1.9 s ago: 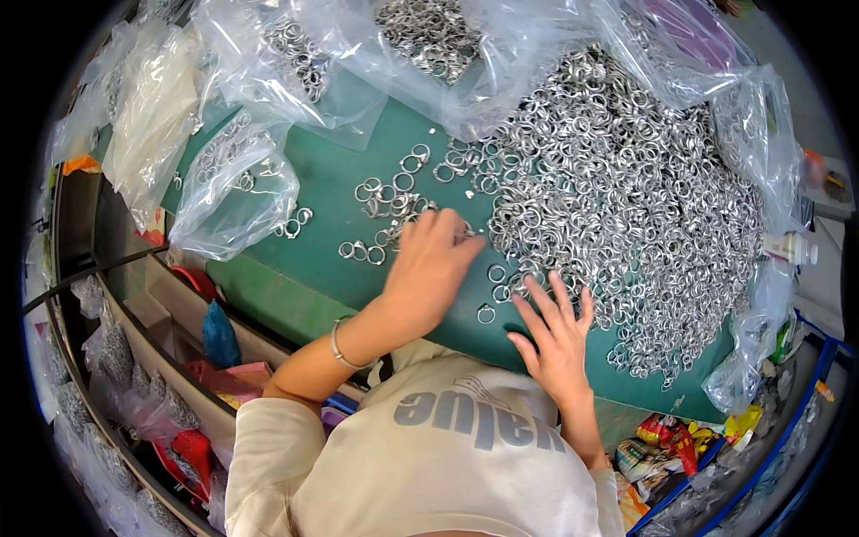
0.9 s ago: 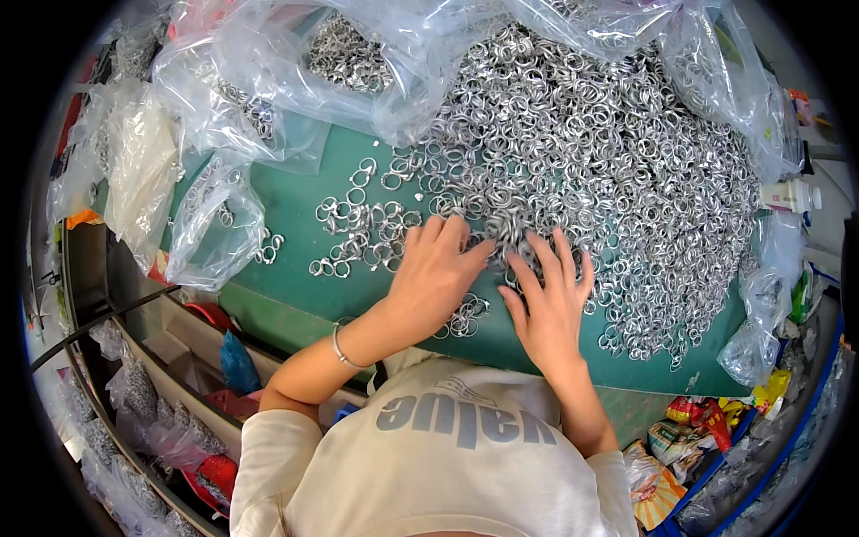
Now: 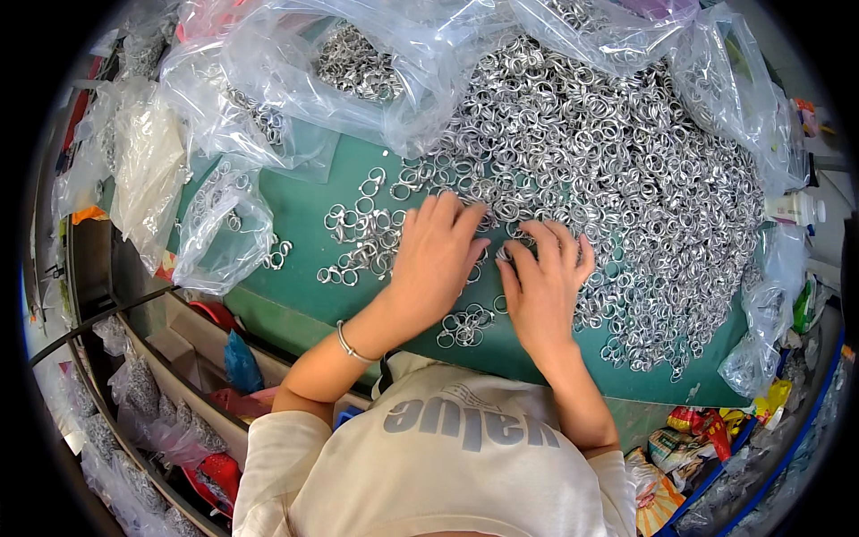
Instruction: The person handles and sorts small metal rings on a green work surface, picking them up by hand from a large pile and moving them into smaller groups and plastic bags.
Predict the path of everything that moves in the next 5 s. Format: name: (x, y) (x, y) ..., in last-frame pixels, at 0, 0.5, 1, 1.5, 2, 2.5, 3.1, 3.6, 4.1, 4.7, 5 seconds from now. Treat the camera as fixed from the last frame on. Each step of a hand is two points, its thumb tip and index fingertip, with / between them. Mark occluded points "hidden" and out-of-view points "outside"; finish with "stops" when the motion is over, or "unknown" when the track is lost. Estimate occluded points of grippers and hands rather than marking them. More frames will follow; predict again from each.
left hand: (479, 243)/(484, 208) (428, 283)/(457, 264) (464, 250)/(477, 223) (445, 257)/(456, 231) (391, 240)/(401, 206) (445, 283)/(446, 251) (421, 251)/(420, 240) (421, 257)/(424, 239) (444, 256)/(450, 241) (439, 260)/(453, 244) (442, 262)/(453, 247)
right hand: (506, 264)/(511, 243) (533, 252)/(537, 226) (512, 244)/(517, 236) (529, 259)/(533, 230) (490, 320)/(463, 291) (540, 292)/(562, 261) (441, 238)/(446, 227) (456, 249)/(459, 247) (463, 250)/(461, 247) (457, 265)/(456, 262) (453, 272)/(455, 257)

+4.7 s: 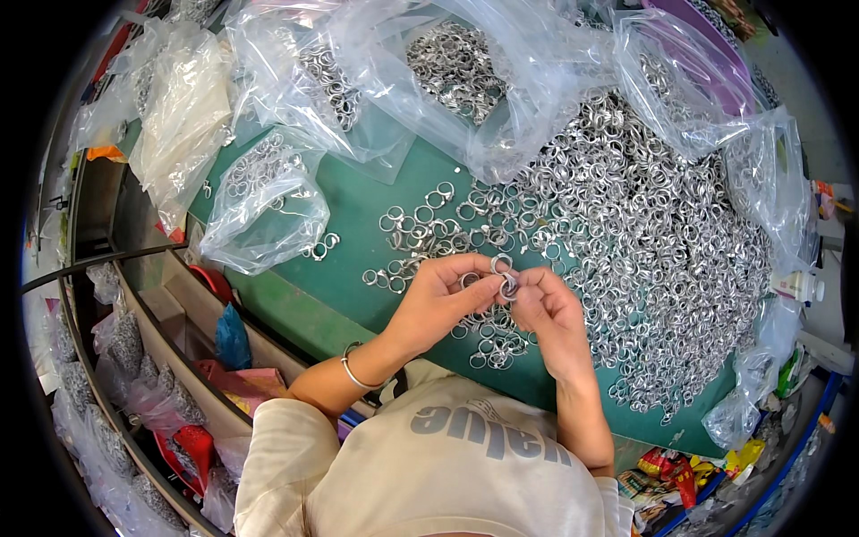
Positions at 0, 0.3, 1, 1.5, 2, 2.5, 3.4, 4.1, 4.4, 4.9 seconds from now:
tangled silver rings: (503, 277) (506, 278) (515, 292) (516, 302) (512, 303) (523, 309) (525, 314) (528, 338) (528, 340) (514, 372)
handful of silver rings: hidden hidden hidden hidden hidden (478, 306) (484, 314) (486, 321) (486, 324) (487, 340)
left hand: (497, 286)/(510, 273) (499, 288)/(511, 277) (497, 302)/(505, 289) (505, 309)/(510, 293) (505, 309)/(511, 293) (505, 319)/(525, 286) (514, 329)/(518, 297) (518, 341)/(527, 316) (521, 338)/(525, 326) (510, 366)/(519, 360)
right hand: (511, 293)/(510, 290) (505, 299)/(508, 285) (525, 302)/(530, 301) (534, 313)/(538, 305) (536, 312)/(540, 307) (537, 309)/(542, 313) (531, 323)/(538, 317) (548, 347)/(542, 334) (547, 357)/(546, 344) (527, 384)/(536, 381)

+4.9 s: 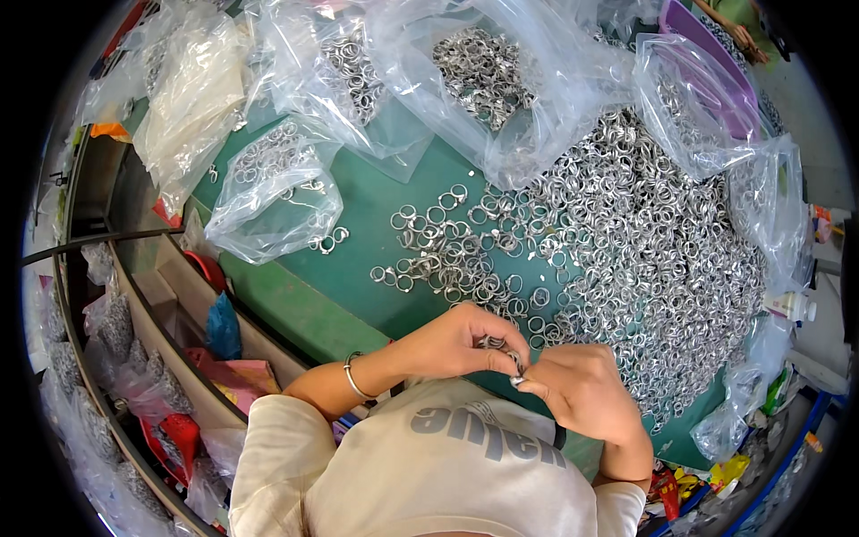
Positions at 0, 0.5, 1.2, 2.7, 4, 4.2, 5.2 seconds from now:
handful of silver rings: (491, 342) (491, 320) hidden hidden hidden hidden hidden
left hand: (513, 368)/(522, 364) (515, 328)/(523, 329) (479, 272)/(486, 262) (513, 318)/(529, 295) (488, 310)/(493, 315) (493, 367)/(503, 359) (530, 278)/(551, 274)
right hand: (530, 387)/(539, 384) (522, 383)/(524, 377) (528, 260)/(538, 247) (519, 309)/(514, 309) (595, 339)/(611, 327) (543, 347)/(571, 322) (590, 361)/(597, 353)

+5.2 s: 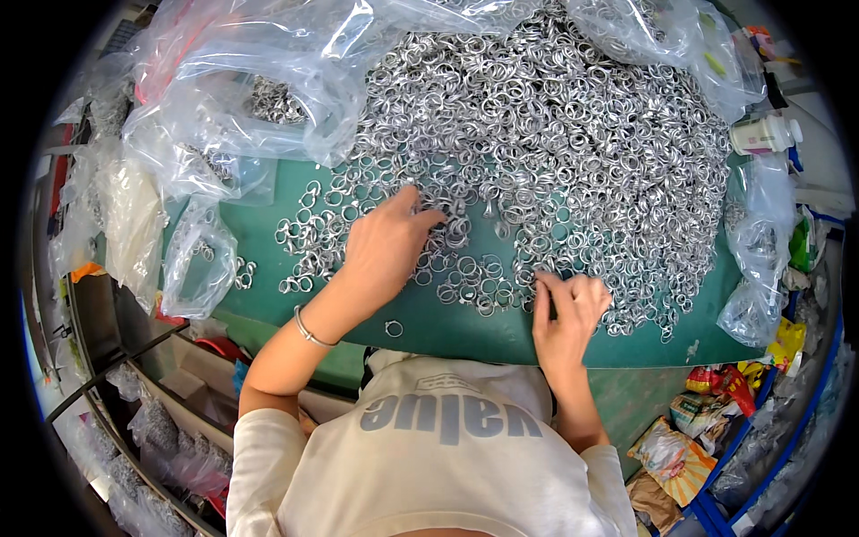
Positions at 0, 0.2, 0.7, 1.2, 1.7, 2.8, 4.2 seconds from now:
left hand: (418, 229)/(439, 215) (445, 267)/(456, 250) (463, 276)/(470, 257) (457, 267)/(469, 248) (459, 264)/(464, 253) (485, 226)/(495, 201) (490, 271)/(498, 260)
right hand: (534, 287)/(536, 276) (500, 300)/(504, 287) (580, 289)/(578, 301) (507, 264)/(509, 245) (514, 232)/(519, 213) (544, 248)/(551, 236) (517, 283)/(512, 283)

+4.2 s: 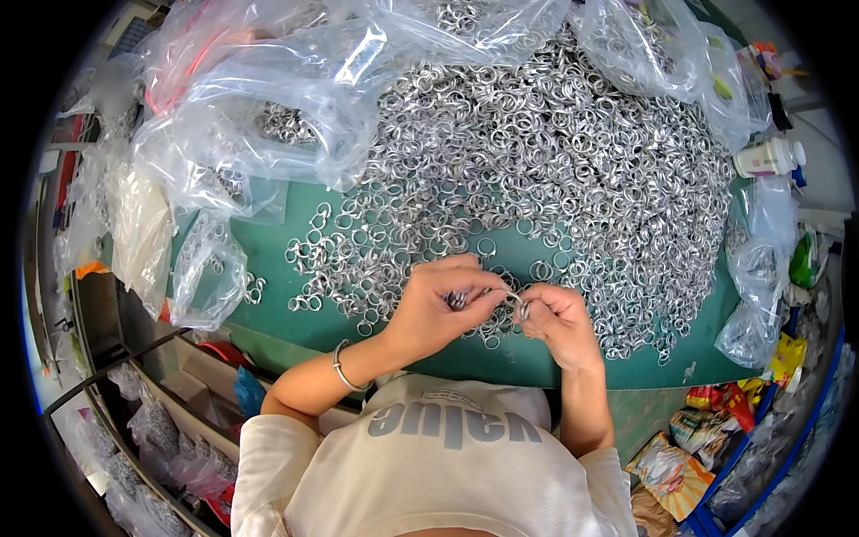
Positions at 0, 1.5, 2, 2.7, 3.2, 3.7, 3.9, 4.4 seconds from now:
tangled silver rings: (517, 307) (513, 342) (510, 309) (503, 328) (494, 336) (491, 352) (490, 354) (493, 337)
handful of silver rings: (459, 299) (445, 344) (464, 323) (448, 323) (438, 341) (441, 333) stops
left hand: (494, 299)/(501, 289) (500, 341)/(500, 331) (498, 328)/(499, 294) (485, 332)/(501, 309) (483, 343)/(500, 320) (480, 364)/(490, 338) (481, 367)/(490, 334) (478, 348)/(492, 320)
right hand: (519, 310)/(514, 310) (504, 345)/(521, 331) (508, 315)/(516, 316) (509, 322)/(513, 326) (503, 338)/(505, 334) (503, 351)/(502, 349) (501, 353)/(500, 351) (499, 343)/(498, 340)

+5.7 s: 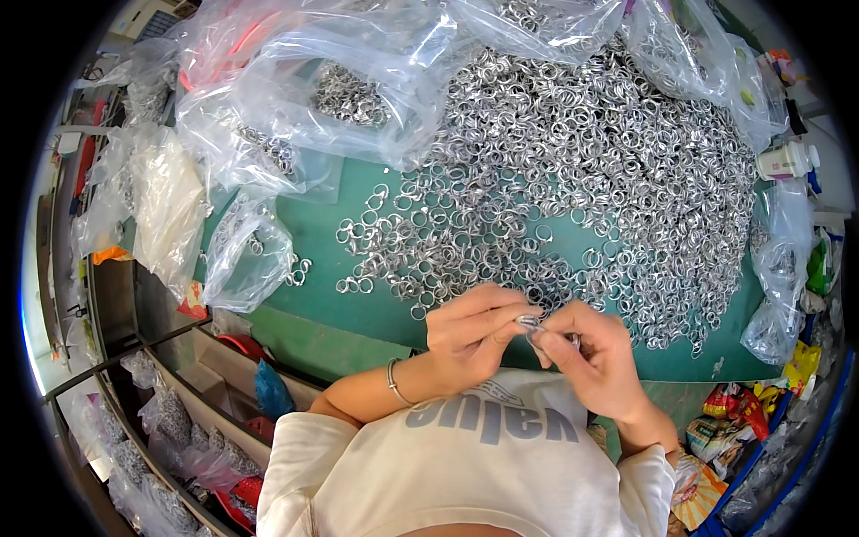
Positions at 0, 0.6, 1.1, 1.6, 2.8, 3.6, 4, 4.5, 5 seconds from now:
tangled silver rings: (530, 325) (500, 365) hidden hidden hidden hidden hidden hidden hidden
tangled silver rings: hidden hidden hidden hidden (567, 231) (565, 265) (570, 263) (568, 274) (567, 271)
handful of silver rings: hidden hidden (466, 309) hidden (523, 225) (520, 266) (523, 259) (526, 267) (516, 288)
left hand: (527, 318)/(533, 304) (520, 279)/(531, 291) (477, 284)/(498, 275) (529, 231)/(534, 216) (555, 231)/(555, 222) (555, 276)/(560, 255) (562, 259)/(568, 249) (556, 269)/(565, 255) (550, 287)/(558, 266)
right hand: (542, 336)/(539, 334) (524, 352)/(522, 347) (581, 267)/(584, 246) (581, 236)/(584, 226) (569, 240)/(570, 224) (581, 262)/(573, 264) (574, 270)/(578, 272) (575, 267)/(574, 265) (573, 274)/(574, 276)

